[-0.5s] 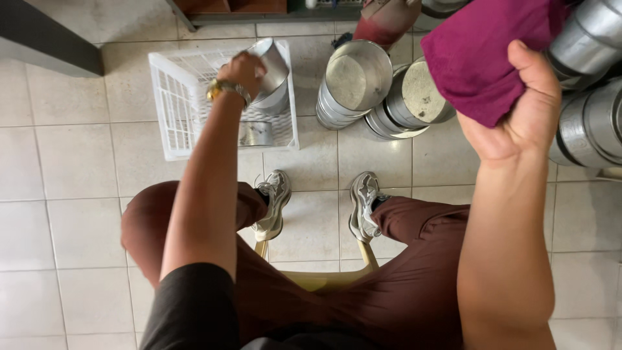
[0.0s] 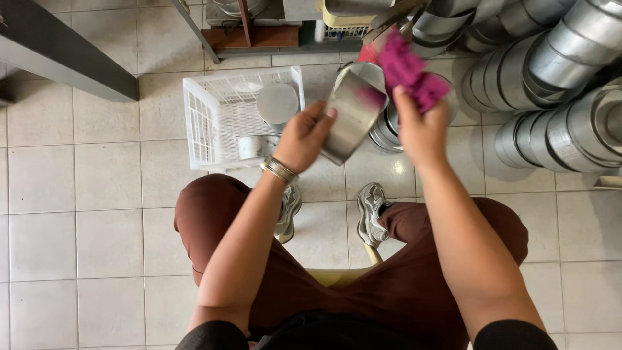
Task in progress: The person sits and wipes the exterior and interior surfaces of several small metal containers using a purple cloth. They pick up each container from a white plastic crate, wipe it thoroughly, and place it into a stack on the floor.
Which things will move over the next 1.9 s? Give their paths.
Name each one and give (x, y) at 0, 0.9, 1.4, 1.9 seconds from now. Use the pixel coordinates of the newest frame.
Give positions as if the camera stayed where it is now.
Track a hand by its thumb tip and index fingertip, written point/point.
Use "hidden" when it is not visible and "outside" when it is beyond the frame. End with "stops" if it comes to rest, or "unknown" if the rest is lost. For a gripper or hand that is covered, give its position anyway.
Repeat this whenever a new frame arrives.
purple cloth: (410, 73) (341, 120) (356, 113) (345, 115)
small round metal container: (351, 117) (329, 149) (338, 137) (334, 146)
left hand: (335, 120)/(339, 121) (315, 119)/(318, 138) (304, 118)/(303, 150) (313, 123)/(309, 151)
right hand: (399, 102)/(402, 99) (345, 150)/(334, 127) (368, 134)/(351, 120) (361, 145)/(344, 122)

